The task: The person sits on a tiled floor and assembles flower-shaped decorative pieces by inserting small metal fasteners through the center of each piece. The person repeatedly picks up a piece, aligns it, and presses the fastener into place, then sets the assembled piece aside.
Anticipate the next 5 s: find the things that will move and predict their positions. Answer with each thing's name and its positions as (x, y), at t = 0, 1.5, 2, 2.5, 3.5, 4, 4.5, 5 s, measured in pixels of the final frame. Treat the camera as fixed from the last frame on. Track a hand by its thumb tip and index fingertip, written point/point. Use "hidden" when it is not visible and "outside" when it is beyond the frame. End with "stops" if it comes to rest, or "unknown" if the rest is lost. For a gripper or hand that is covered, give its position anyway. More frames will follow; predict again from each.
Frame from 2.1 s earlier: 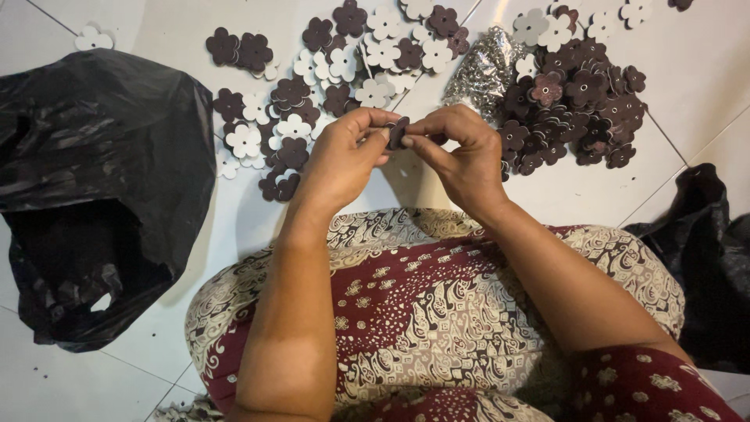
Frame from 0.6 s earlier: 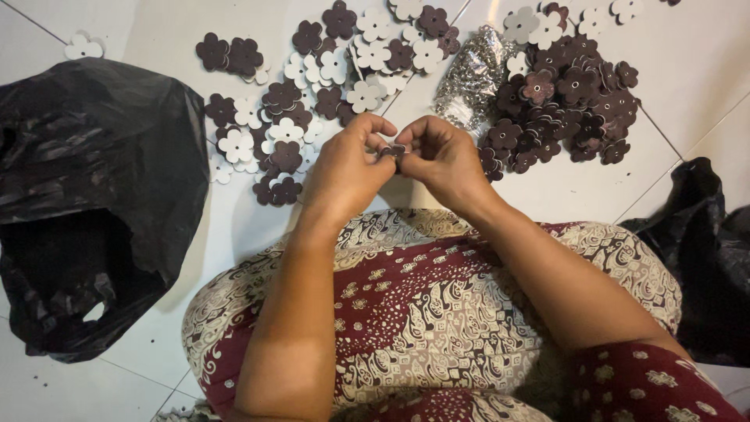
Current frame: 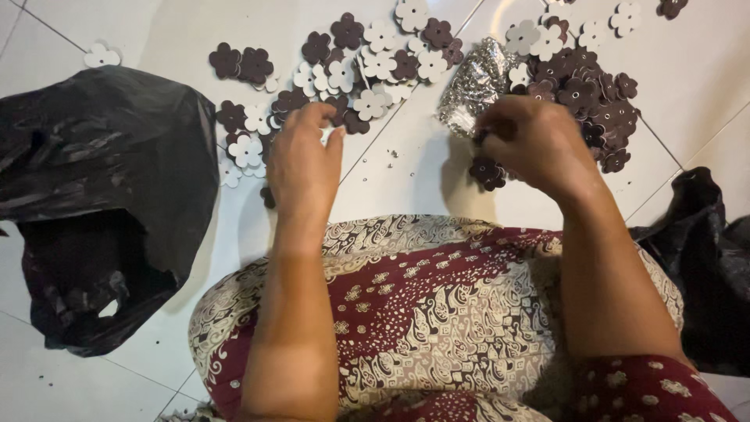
dark brown flower piece: (355, 121) hidden (394, 129) (402, 133) (403, 137) (419, 153) hidden hidden
left hand: (339, 132)/(328, 113) (379, 135)/(368, 106) (388, 120)/(393, 116) (396, 126)/(400, 121) (400, 144)/(399, 116) (390, 143)/(384, 108) (359, 147)/(347, 122) (361, 142)/(346, 132)
right hand: (489, 142)/(483, 129) (397, 165)/(397, 157) (410, 141)/(410, 132) (408, 147)/(407, 135) (408, 141)/(407, 118) (423, 158)/(418, 126) (414, 156)/(415, 150) (388, 174)/(386, 165)

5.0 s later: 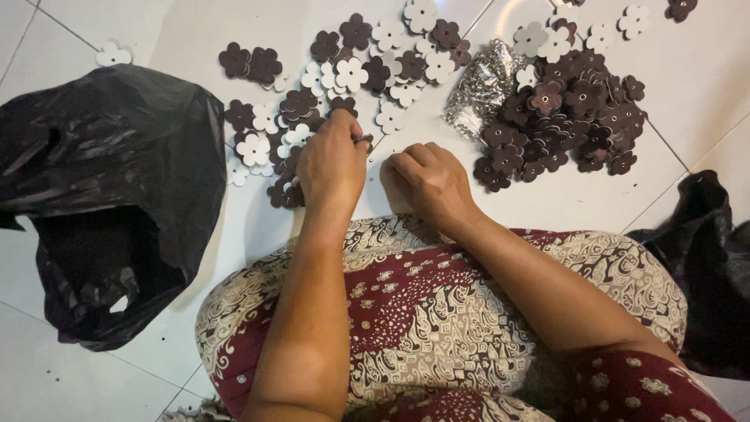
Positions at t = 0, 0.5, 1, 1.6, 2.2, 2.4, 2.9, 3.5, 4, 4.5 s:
dark brown flower piece: (364, 143) (385, 131) (397, 138) stops
left hand: (368, 142)/(352, 132) (380, 129)/(375, 110) (394, 137)/(393, 122) (395, 142)/(401, 128) (392, 137)/(394, 116) (396, 137)/(402, 119) (392, 134)/(388, 108) (394, 136)/(392, 114) (394, 137)/(390, 111) (395, 139)/(390, 101)
right hand: (393, 174)/(392, 165) (407, 137)/(405, 134) (401, 139)/(402, 133) (401, 140)/(413, 125) (401, 138)/(405, 132) (403, 138)/(409, 132) (404, 141)/(405, 137) (401, 139)/(403, 136) (401, 136)/(407, 125) (419, 131)/(414, 111)

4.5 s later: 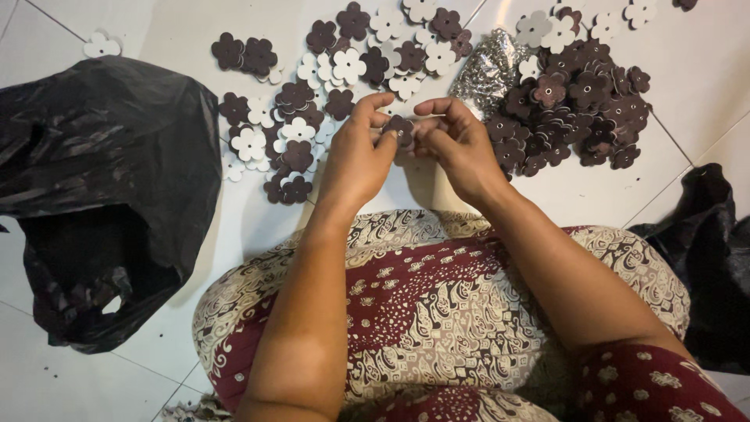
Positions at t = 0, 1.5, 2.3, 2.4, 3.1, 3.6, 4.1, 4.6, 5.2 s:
pile of brown and white flower pieces: (327, 87) (327, 87) (308, 93) (316, 96) (299, 130) (320, 120) (304, 112) (320, 96) (321, 126)
dark brown flower piece: hidden (445, 22) (431, 53) (431, 53) (431, 53) (431, 53) (431, 53) (431, 53) (397, 61)
left hand: (393, 132)/(389, 94) (343, 120)/(328, 102) (305, 133)/(293, 117) (306, 130)/(292, 115) (236, 104)/(193, 121) (258, 76)/(230, 85) (311, 79)/(262, 69) (190, 89)/(187, 138) (299, 48)/(233, 27)
right hand: (418, 124)/(413, 104) (455, 61)/(453, 13) (305, 79)/(304, 22) outside (208, 85)/(195, 46) outside (296, 84)/(297, 23) (81, 84)/(34, 44) (329, 18)/outside

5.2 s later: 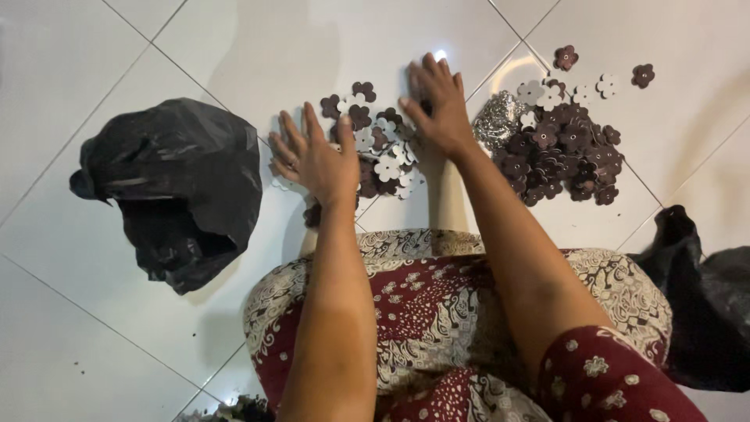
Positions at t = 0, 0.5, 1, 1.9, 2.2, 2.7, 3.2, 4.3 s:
pile of brown and white flower pieces: (361, 152) (343, 154) stops
left hand: (347, 94)/(296, 76) (416, 167)/(412, 133) (391, 175)/(377, 140) (414, 147)/(414, 132) (430, 187)/(429, 172) (428, 193)/(433, 176) (435, 195)/(439, 178) (442, 205)/(441, 176)
right hand: (376, 73)/(392, 21) (418, 174)/(417, 156) (412, 173)/(405, 159) (451, 212)/(452, 210) (453, 205)/(453, 198) (449, 196)/(449, 191) (444, 201)/(448, 195) (444, 202)/(445, 190)

